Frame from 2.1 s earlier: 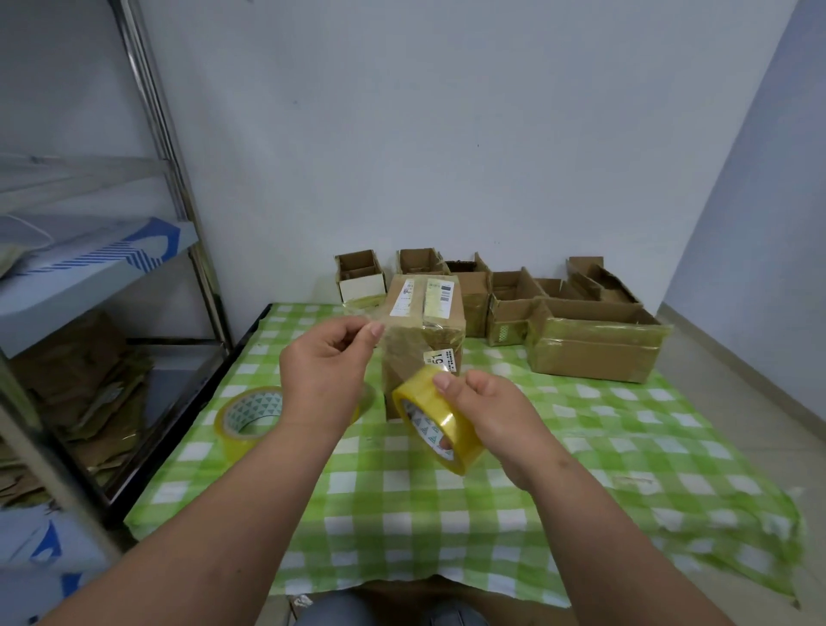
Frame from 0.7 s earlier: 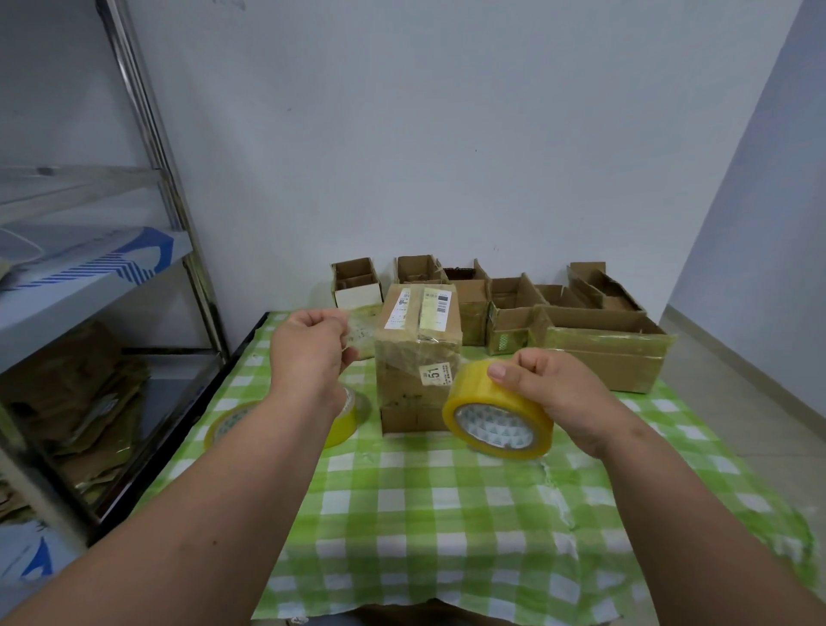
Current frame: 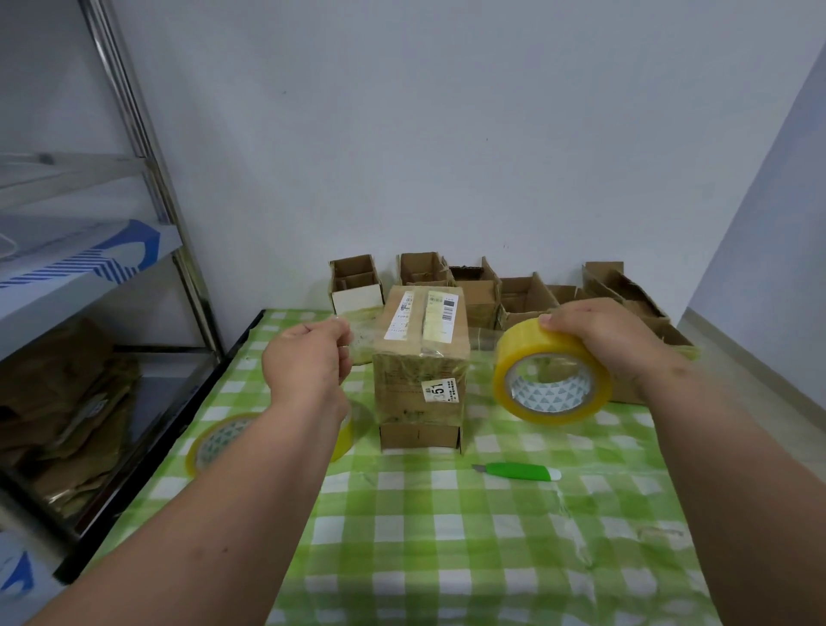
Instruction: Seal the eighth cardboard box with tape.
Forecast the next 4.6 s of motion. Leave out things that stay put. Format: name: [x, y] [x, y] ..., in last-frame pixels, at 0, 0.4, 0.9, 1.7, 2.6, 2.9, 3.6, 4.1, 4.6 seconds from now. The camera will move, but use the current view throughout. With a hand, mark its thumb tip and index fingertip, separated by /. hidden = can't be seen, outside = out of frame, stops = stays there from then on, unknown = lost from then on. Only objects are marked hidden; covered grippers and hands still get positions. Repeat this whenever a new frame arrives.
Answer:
yellowish roll of clear packing tape: [552, 372] [538, 366] [507, 398] [493, 429] [469, 425] stops
left hand: [344, 327]/[338, 327] [339, 333]/[337, 336] [356, 366]/[355, 372] [361, 345]/[371, 300] [357, 360]/[384, 327] [367, 364]/[382, 327] [379, 366]/[385, 331] [391, 365]/[386, 331] [407, 372]/[389, 336]
right hand: [534, 317]/[538, 340] [521, 317]/[516, 325] [509, 352]/[515, 362] [480, 354]/[459, 349] [465, 368]/[448, 351] [461, 373]/[447, 354] [457, 374]/[447, 362] [432, 365]/[452, 364] [428, 374]/[441, 351]

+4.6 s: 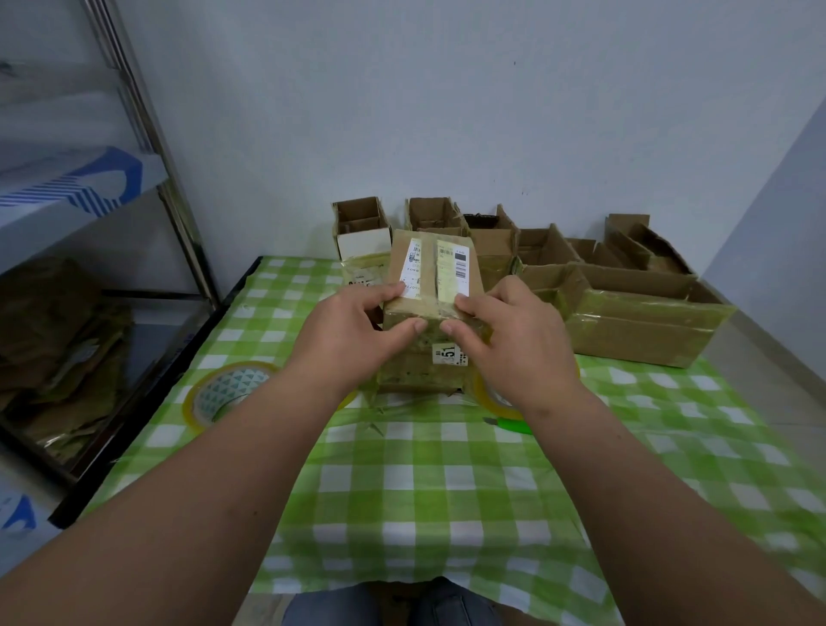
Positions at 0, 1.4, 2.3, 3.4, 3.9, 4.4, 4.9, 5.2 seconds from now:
closed cardboard box with shipping labels: [430, 312] [438, 312] [459, 322] [463, 337] stops
yellowish roll of clear packing tape: [497, 387] [531, 387] [426, 432] [460, 458] [450, 448] [448, 454] stops
left hand: [422, 321]/[402, 282] [369, 294]/[392, 271] [420, 347]/[408, 291] [425, 337]/[418, 310] [420, 355]/[421, 305] [389, 327]/[369, 279] [419, 365]/[407, 381] [421, 367]/[412, 380]
right hand: [444, 324]/[458, 301] [513, 349]/[498, 320] [420, 423]/[439, 377] [441, 420]/[423, 436] [433, 427]/[423, 424] [434, 426]/[427, 429] [481, 411]/[471, 419] [525, 437]/[515, 419]

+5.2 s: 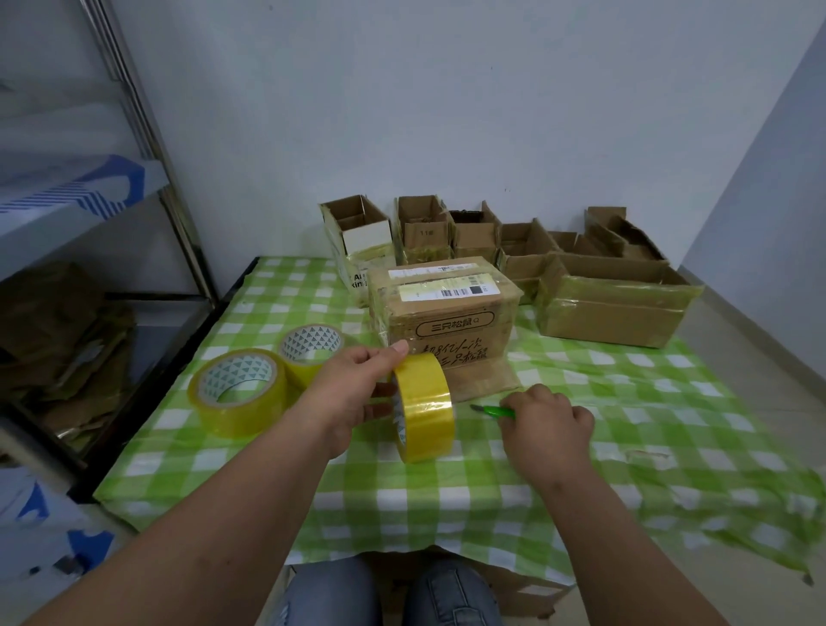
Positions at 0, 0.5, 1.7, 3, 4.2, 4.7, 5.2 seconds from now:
yellowish roll of clear packing tape: [423, 407] [421, 404] [419, 400] [418, 407] [430, 407] [440, 397] [477, 367]
green utility knife: [501, 412] [464, 342] [409, 333] [514, 368] stops
left hand: [408, 346]/[401, 360] [412, 354]/[401, 362] [419, 349]/[401, 364] [419, 359]/[411, 362] [410, 341]/[412, 296] [389, 332]/[413, 299] [374, 331]/[406, 306]
right hand: [508, 412]/[500, 397] [464, 350]/[456, 330] [419, 337]/[422, 345] [409, 342]/[409, 359] [438, 358]/[448, 360] [438, 347]/[445, 344] [481, 319]/[488, 318]

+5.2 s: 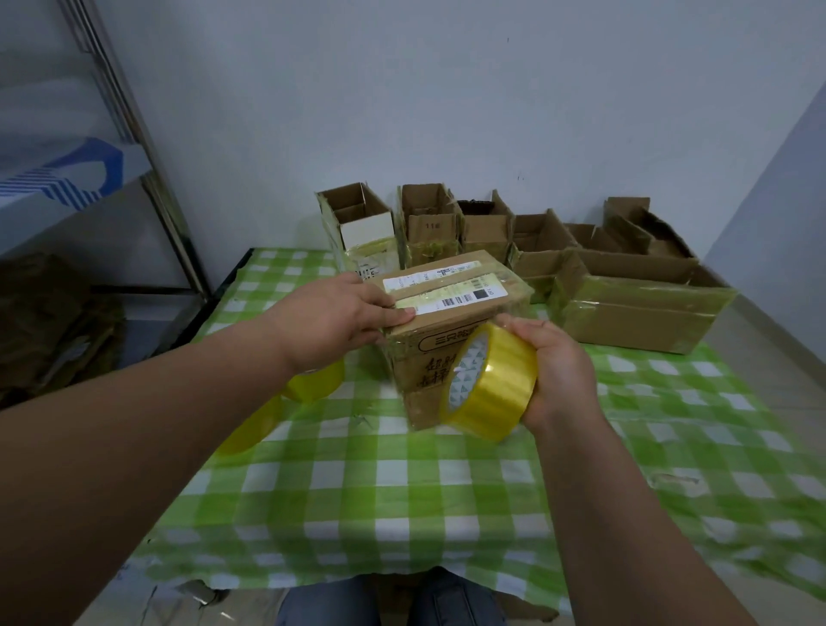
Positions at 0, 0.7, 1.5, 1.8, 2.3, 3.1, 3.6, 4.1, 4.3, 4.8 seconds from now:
closed cardboard box with shipping labels: [449, 321] [437, 334] [412, 349] [416, 348] [428, 335] [427, 339] stops
yellowish roll of clear packing tape: [489, 382] [515, 381] [538, 417] [536, 399] [535, 449] [509, 472] [482, 493] [434, 430] [430, 427] [506, 397]
left hand: [374, 338]/[410, 311] [374, 310]/[386, 289] [362, 294]/[364, 276] [393, 290]/[372, 271] [441, 367]/[428, 289] [415, 355]/[422, 302] [458, 389]/[446, 395] [370, 333]/[368, 352] [360, 328]/[360, 343] [293, 279]/[296, 283]
right hand: [495, 328]/[502, 326] [513, 330]/[525, 328] [536, 349]/[538, 353] [524, 331]/[525, 337] [511, 373]/[522, 378] [488, 389]/[492, 394] [453, 402]/[455, 403] [454, 433]/[448, 402] [479, 433]/[465, 434] [521, 371]/[519, 372]

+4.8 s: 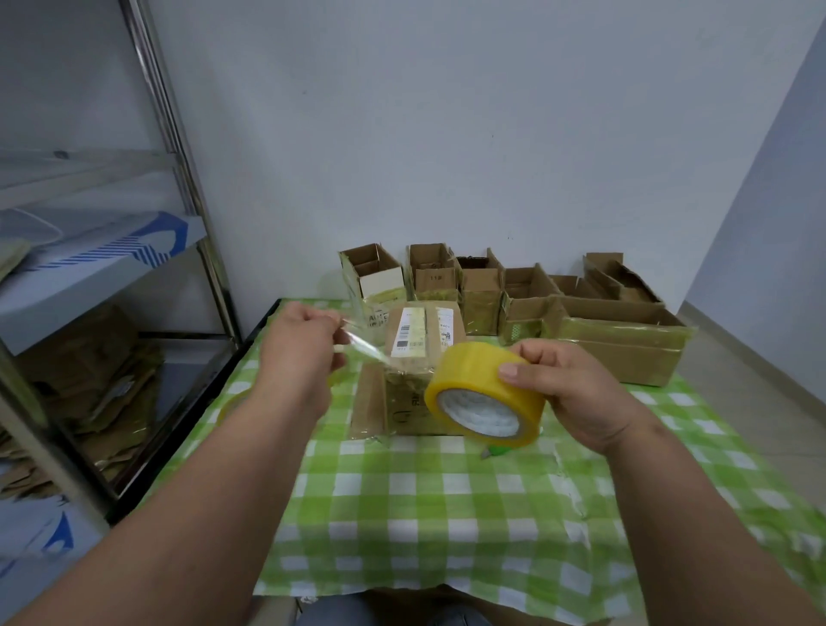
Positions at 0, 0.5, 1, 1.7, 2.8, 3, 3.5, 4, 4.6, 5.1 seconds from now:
yellowish roll of clear packing tape: [485, 395] [532, 376] [547, 381] [542, 408] [529, 384] [529, 384] [529, 384] [515, 398] [507, 407] [482, 431]
left hand: [328, 317]/[331, 320] [348, 337]/[333, 336] [331, 346]/[323, 348] [346, 388]/[335, 392] [379, 390]/[392, 375] [382, 385]/[393, 373] [382, 382]/[391, 365] [450, 378]/[437, 351] [475, 373]/[423, 338] [433, 374]/[415, 354]
right hand: [495, 376]/[498, 382] [531, 331]/[536, 345] [512, 332]/[526, 353] [512, 366]/[522, 382] [488, 399]/[467, 398] [472, 388]/[464, 401] [489, 393]/[474, 400] [481, 378]/[498, 345] [503, 398]/[499, 349] [473, 427]/[487, 390]

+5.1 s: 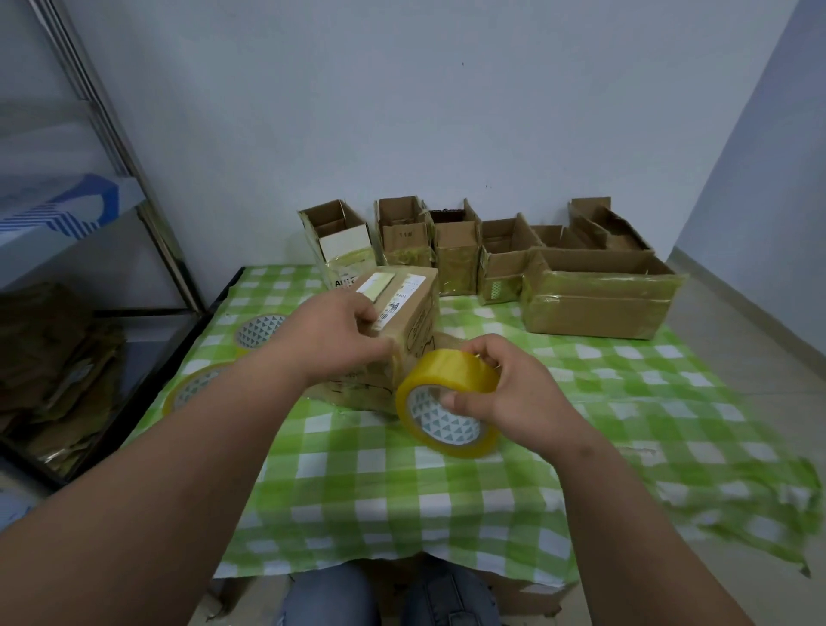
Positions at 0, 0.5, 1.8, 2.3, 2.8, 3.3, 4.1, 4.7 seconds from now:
yellowish roll of clear packing tape: [450, 403] [451, 415] [449, 414] [456, 417] [452, 416] [450, 416] [443, 425] [445, 429]
green utility knife: hidden hidden [507, 395] [495, 343] [480, 330] [483, 350] [441, 365] [429, 367]
left hand: [397, 343]/[378, 321] [406, 336]/[383, 311] [434, 374]/[428, 366] [442, 382]/[424, 406] [448, 390]/[441, 402] [448, 388]/[437, 401] [449, 400]/[390, 391] [454, 404]/[397, 374]
right hand: [441, 400]/[457, 358] [448, 426]/[455, 388] [524, 404]/[517, 398] [504, 362]/[488, 344] [492, 333]/[469, 331] [497, 358]/[462, 345] [450, 365]/[451, 361] [431, 360]/[432, 361]

